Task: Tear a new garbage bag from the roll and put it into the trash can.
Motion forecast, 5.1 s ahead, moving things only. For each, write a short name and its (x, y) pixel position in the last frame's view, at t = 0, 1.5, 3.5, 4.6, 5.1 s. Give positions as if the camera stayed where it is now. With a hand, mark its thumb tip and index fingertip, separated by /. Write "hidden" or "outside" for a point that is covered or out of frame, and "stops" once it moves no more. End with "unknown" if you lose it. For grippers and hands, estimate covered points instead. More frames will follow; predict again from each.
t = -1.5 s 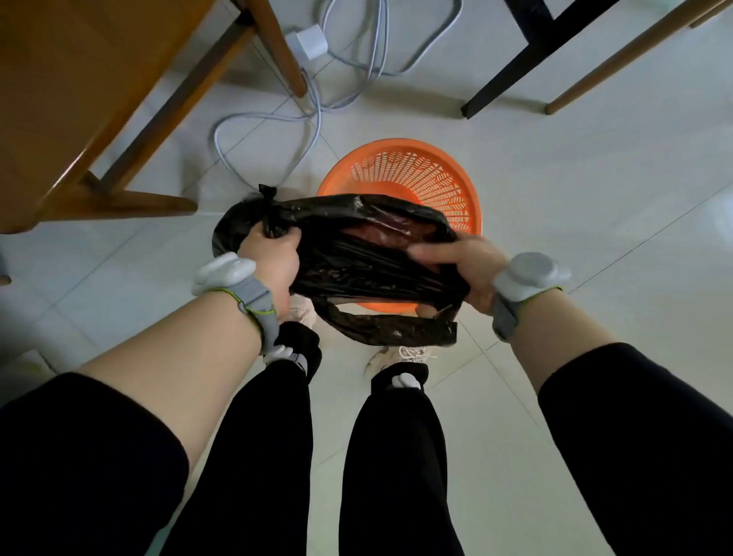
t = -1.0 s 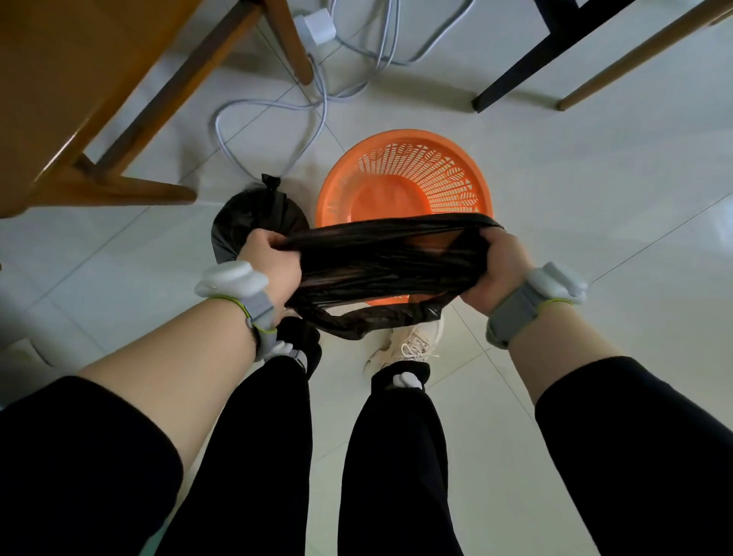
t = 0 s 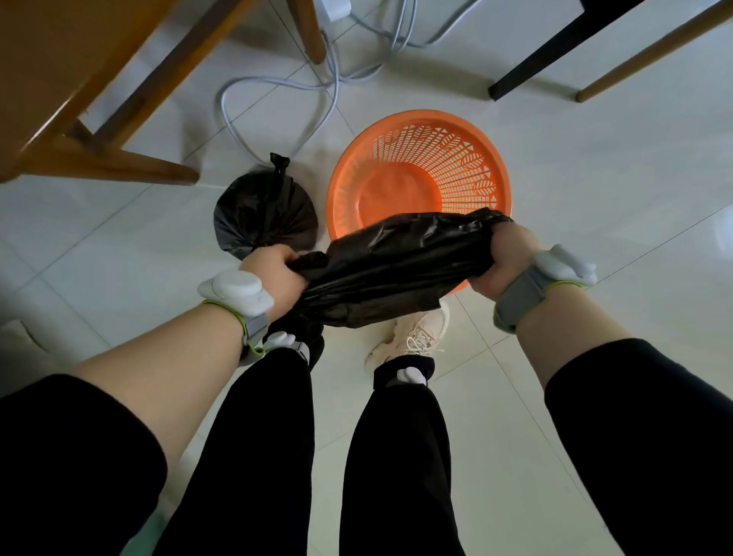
empty black garbage bag: (395, 266) (408, 236) (415, 181) (439, 179) (426, 149)
orange plastic trash can: (417, 187) (417, 187) (420, 247) (433, 192) (417, 153)
left hand: (312, 265)/(306, 260) (326, 199)/(319, 198) (323, 239)/(319, 232) (382, 266)/(391, 264) (377, 234)/(382, 222)
right hand: (470, 234)/(467, 227) (470, 238)/(484, 203) (500, 173)/(500, 197) (509, 238)/(512, 238) (507, 185)/(489, 185)

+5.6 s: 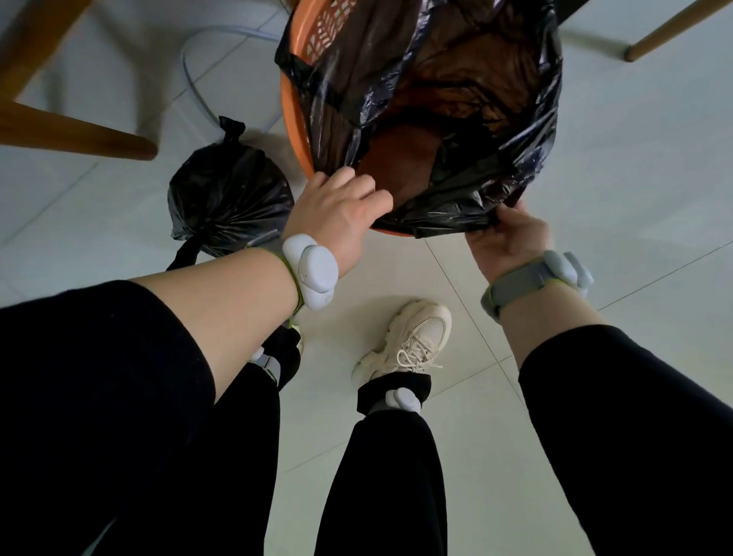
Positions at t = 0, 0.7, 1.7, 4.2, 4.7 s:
empty black garbage bag: (429, 115) (417, 59) (424, 118) (376, 60) (404, 86)
orange plastic trash can: (415, 120) (399, 69) (412, 126) (371, 69) (399, 122)
left hand: (339, 221)/(369, 209) (402, 224)/(415, 136) (355, 226)/(348, 221) (306, 130)/(304, 116) (358, 184)/(352, 180)
right hand: (477, 214)/(489, 185) (501, 110)/(487, 132) (449, 224)/(455, 218) (394, 164)/(395, 135) (403, 151)/(410, 153)

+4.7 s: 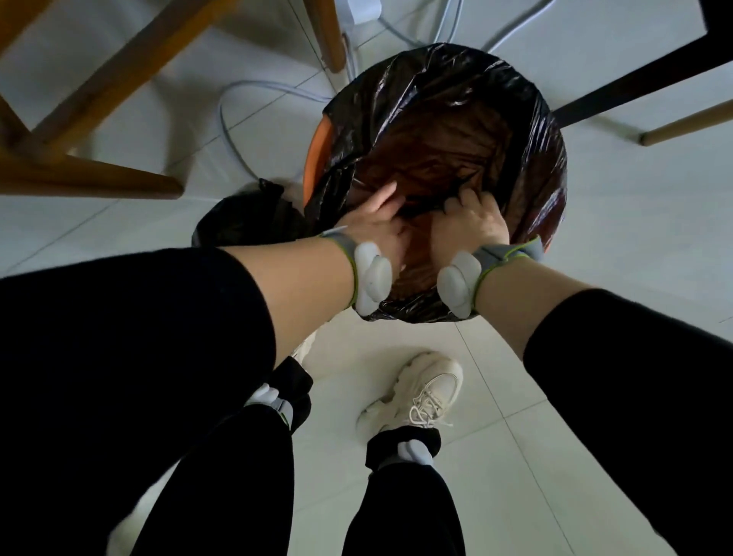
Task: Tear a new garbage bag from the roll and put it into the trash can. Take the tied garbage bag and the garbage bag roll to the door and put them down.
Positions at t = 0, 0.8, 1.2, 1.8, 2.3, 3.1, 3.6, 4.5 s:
empty black garbage bag: (441, 166) (439, 173) (442, 223) stops
tied black garbage bag: (246, 222) (246, 222) (223, 248) outside hidden hidden hidden hidden
left hand: (390, 254)/(381, 245) (293, 256)/(289, 235) (225, 302)/(216, 291) outside unknown
right hand: (436, 225)/(439, 224) (392, 218)/(388, 195) (271, 273)/(267, 248) (28, 263)/(108, 187) unknown

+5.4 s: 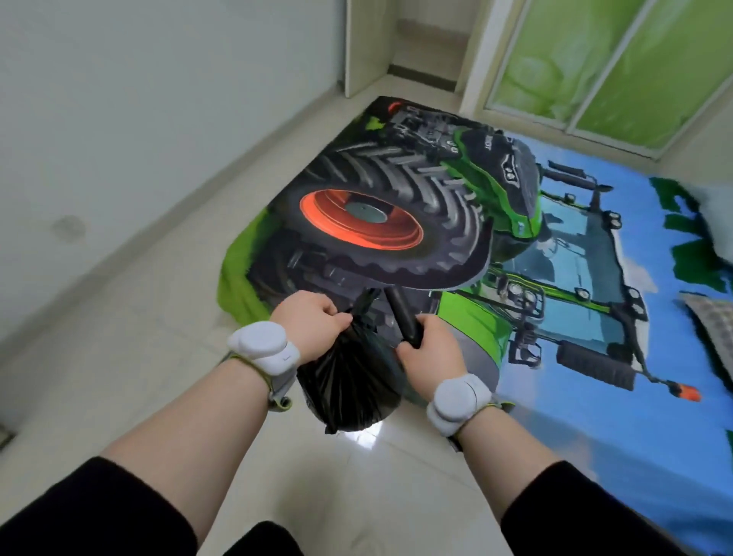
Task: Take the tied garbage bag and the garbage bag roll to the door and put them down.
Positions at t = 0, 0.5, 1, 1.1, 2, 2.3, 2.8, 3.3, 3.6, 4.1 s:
tied black garbage bag: (349, 376) (174, 284) (115, 180) (105, 153) (123, 56) (169, 38) (234, 5) outside outside outside
black garbage bag roll: (403, 316) (218, 210) (152, 117) (143, 97) (157, 27) (199, 6) outside outside outside outside
left hand: (347, 309)/(333, 327) (177, 223)/(168, 237) (99, 137)/(95, 148) (89, 114)/(85, 125) (122, 26)/(122, 35) (167, 8)/(165, 16) outside outside outside outside
right hand: (401, 338)/(407, 317) (237, 238)/(245, 220) (173, 145)/(177, 136) (164, 125)/(167, 118) (170, 52)/(177, 55) (208, 27)/(213, 31) outside/(272, 1) outside outside outside

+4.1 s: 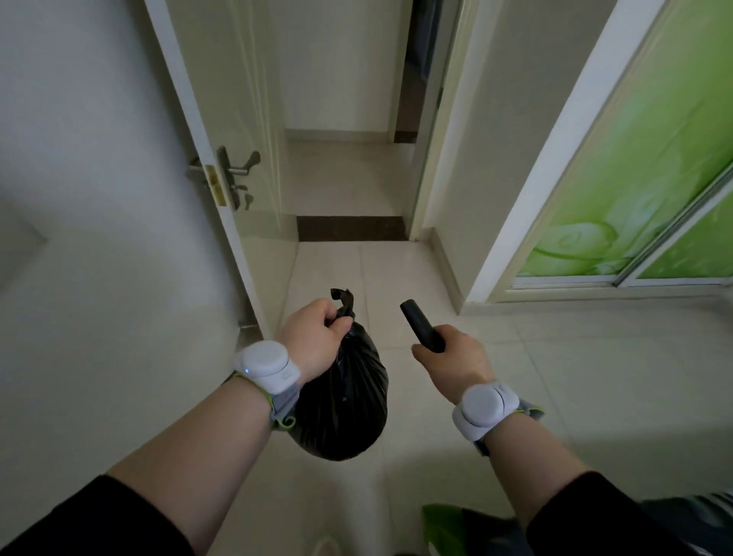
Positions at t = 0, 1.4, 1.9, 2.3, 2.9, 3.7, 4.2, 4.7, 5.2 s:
tied black garbage bag: (341, 395) (351, 124) (355, 93) (351, 79) (366, 63) (407, 56) (443, 60) (486, 62) (530, 62)
black garbage bag roll: (423, 327) (383, 111) (378, 84) (375, 73) (390, 63) (426, 58) (461, 60) (504, 62) (547, 63)
left hand: (348, 312)/(337, 319) (354, 99)/(349, 104) (354, 72)/(350, 77) (355, 60)/(351, 65) (373, 47)/(369, 51) (419, 44)/(417, 48) (458, 51)/(455, 54) (502, 54)/(500, 57) (545, 54)/(543, 56)
right hand: (418, 342)/(423, 340) (379, 114)/(382, 117) (375, 87)/(378, 90) (372, 75)/(375, 78) (385, 64)/(389, 68) (421, 57)/(424, 62) (457, 59)/(460, 64) (500, 61)/(502, 66) (542, 63)/(544, 67)

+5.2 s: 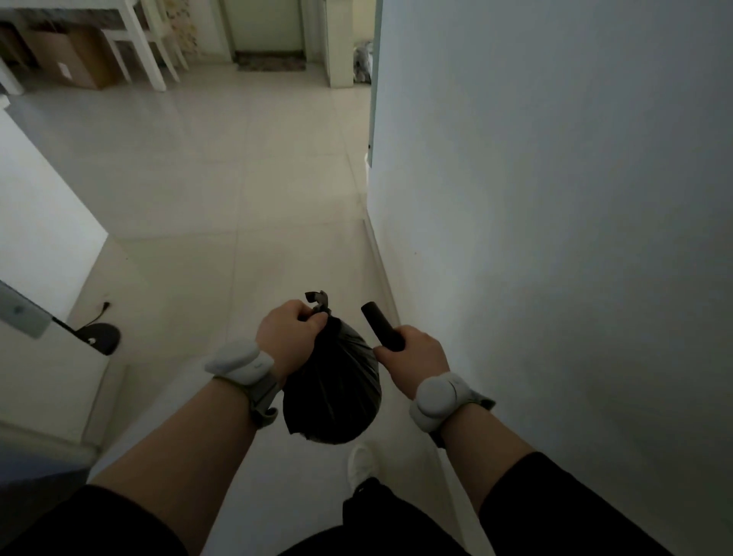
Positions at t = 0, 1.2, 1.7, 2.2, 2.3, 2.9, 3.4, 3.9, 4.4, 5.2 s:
tied black garbage bag: (332, 384) (277, 125) (281, 78) (258, 46) (256, 41) (251, 17) (233, 3) outside outside outside
black garbage bag roll: (384, 327) (316, 109) (304, 63) (281, 35) (278, 29) (259, 0) outside outside outside outside
left hand: (323, 314)/(318, 323) (273, 99)/(271, 105) (268, 57)/(267, 62) (255, 27)/(254, 31) (253, 24)/(253, 28) (244, 6)/(245, 5) outside outside outside outside
right hand: (378, 345)/(384, 340) (313, 115)/(318, 117) (303, 71)/(305, 69) (281, 42)/(282, 41) (278, 37)/(279, 36) (258, 7)/(256, 5) outside outside outside outside

